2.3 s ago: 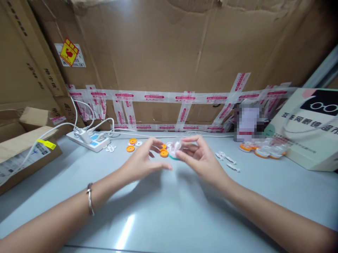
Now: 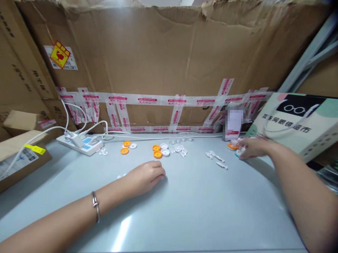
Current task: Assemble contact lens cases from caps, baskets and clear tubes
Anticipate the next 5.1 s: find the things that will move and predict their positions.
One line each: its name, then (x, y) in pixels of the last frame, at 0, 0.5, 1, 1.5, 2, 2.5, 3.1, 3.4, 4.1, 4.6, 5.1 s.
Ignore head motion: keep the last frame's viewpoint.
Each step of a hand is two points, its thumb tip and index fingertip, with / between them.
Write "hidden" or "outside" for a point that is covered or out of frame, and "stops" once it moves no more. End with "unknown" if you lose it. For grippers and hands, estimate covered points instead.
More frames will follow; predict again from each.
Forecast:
clear lens case with teal cap: (241, 151) (186, 154) (168, 162) (165, 157) (167, 161) (170, 159) (167, 160) (164, 162) (230, 139) (237, 150) (239, 151)
left hand: (161, 174)/(165, 180) (176, 178)/(174, 155) (174, 172)/(169, 162) (171, 166)/(168, 160) (168, 165)/(168, 161) (172, 166)/(171, 165) (174, 168)/(167, 164) (172, 172)/(165, 165) (161, 176)/(163, 178) (161, 166)/(165, 166) (127, 153)/(122, 149)
right hand: (242, 156)/(240, 151) (191, 161)/(189, 156) (175, 148)/(171, 161) (174, 147)/(167, 156) (175, 157)/(172, 157) (181, 144)/(173, 153) (171, 156)/(173, 157) (165, 157)/(171, 160) (225, 138)/(233, 143) (233, 146)/(238, 147) (234, 133)/(247, 134)

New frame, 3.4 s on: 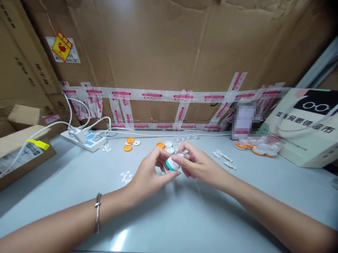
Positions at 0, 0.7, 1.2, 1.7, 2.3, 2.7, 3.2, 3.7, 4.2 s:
clear lens case with teal cap: (174, 162) (245, 138) (251, 150) stops
orange cap: (128, 148) (128, 148) (128, 148) (127, 146) (166, 157) (169, 164) stops
left hand: (178, 171)/(171, 164) (166, 174)/(168, 177) (166, 164)/(170, 165) (130, 149)/(126, 146) (166, 162)/(168, 155) (164, 162)/(165, 155) (109, 159)/(113, 162) (110, 168)/(111, 167) (112, 161)/(113, 162)
right hand: (172, 156)/(178, 158) (235, 136)/(243, 142) (242, 145)/(249, 146) (245, 132)/(260, 133) (189, 149)/(193, 151) (184, 158)/(187, 159) (169, 169)/(166, 162) (170, 169)/(168, 165) (170, 169)/(168, 165)

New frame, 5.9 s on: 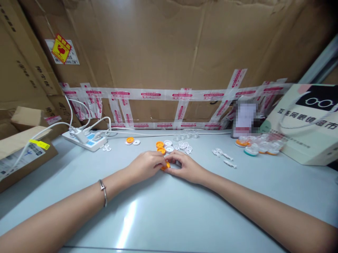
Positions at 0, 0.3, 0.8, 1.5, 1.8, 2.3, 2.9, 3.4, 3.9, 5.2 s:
orange cap: (166, 166) (165, 164) (166, 163) (166, 164) (165, 163) (166, 161) (169, 161) (170, 160) (168, 162) (167, 163)
small white gear: (139, 175) (139, 175) (139, 175) (139, 175) (139, 175) (152, 169) (166, 163) (168, 164) (165, 168) (165, 168)
left hand: (162, 164)/(166, 169) (160, 163)/(164, 163) (161, 164)/(165, 163) (163, 167)/(167, 168) (152, 163)/(156, 165) (139, 171)/(142, 174) (163, 159)/(167, 162) (167, 163)/(172, 164) (132, 162)/(135, 165) (140, 166)/(141, 171)
right hand: (165, 170)/(162, 164) (166, 169)/(163, 161) (168, 166)/(164, 162) (168, 167)/(165, 169) (168, 167)/(166, 169) (168, 167)/(166, 158) (169, 166)/(167, 156) stops

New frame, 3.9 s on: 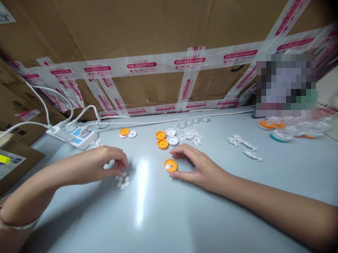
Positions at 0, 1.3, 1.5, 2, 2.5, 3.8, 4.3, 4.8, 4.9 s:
orange cap: (171, 166) (169, 169) (171, 170) (171, 170) (168, 163) stops
small white gear: hidden (138, 170) (141, 166) (173, 162) (173, 159) (171, 158) stops
left hand: (122, 171)/(126, 173) (133, 175)/(136, 179) (138, 168)/(140, 171) (171, 166)/(175, 168) (172, 170)/(170, 165) (169, 166)/(169, 158) (169, 164)/(169, 155) (156, 148)/(162, 146) (157, 150)/(162, 147)
right hand: (172, 175)/(171, 157) (174, 175)/(170, 157) (178, 168)/(175, 159) (181, 171)/(173, 171) (178, 161)/(173, 164) (176, 158)/(171, 161) (187, 146)/(183, 147) (192, 140)/(188, 139) (188, 143)/(183, 142)

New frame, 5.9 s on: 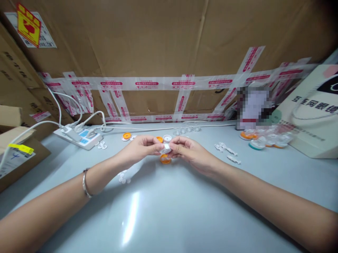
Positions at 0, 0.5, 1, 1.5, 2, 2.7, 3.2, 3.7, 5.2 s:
orange cap: (166, 160) (166, 159) (168, 154) (170, 150) (171, 149) (171, 151) (171, 151) (171, 152) hidden
white inner cap: (165, 148) (160, 146) (159, 145) (162, 145) (164, 147) (166, 150) (167, 151) (167, 152) (163, 160)
left hand: (166, 145)/(163, 151) (160, 144)/(164, 138) (159, 145)/(163, 141) (163, 150)/(167, 140) (165, 153)/(169, 145) (167, 154)/(171, 147) (167, 156)/(171, 148) (165, 157)/(170, 151) (164, 166)/(166, 163)
right hand: (168, 145)/(170, 147) (170, 162)/(169, 149) (167, 161)/(166, 152) (170, 157)/(165, 145) (169, 156)/(165, 144) (169, 158)/(164, 146) (169, 158)/(163, 146) (169, 160)/(163, 146) (214, 145)/(217, 144)

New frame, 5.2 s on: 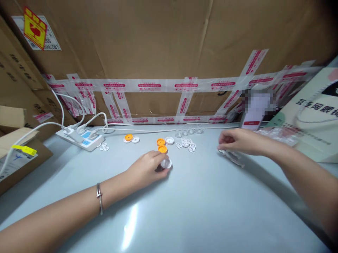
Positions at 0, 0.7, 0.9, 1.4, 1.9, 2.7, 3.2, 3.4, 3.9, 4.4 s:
white basket stem: (221, 151) (219, 149) (198, 135) (172, 157) (168, 149) (169, 151) (165, 155) (169, 156) stops
white lens basket: (179, 145) (179, 145) (179, 145) (179, 145) (179, 145) (182, 142) (170, 161) (173, 159) (170, 155) (167, 152)
left hand: (167, 169)/(169, 166) (171, 166)/(171, 155) (171, 159)/(172, 153) (174, 161)/(173, 159) (169, 153)/(168, 148) (169, 153)/(168, 149) (168, 154)/(167, 149) (170, 155)/(169, 150) (169, 156)/(170, 152) (165, 155)/(168, 149)
right hand: (218, 148)/(221, 147) (218, 147)/(224, 150) (198, 143)/(198, 147) (178, 164)/(176, 168) (181, 145)/(180, 139) (182, 145)/(182, 148) (174, 161)/(171, 163) (174, 162)/(174, 162) (164, 162)/(166, 166) (163, 159)/(164, 151)

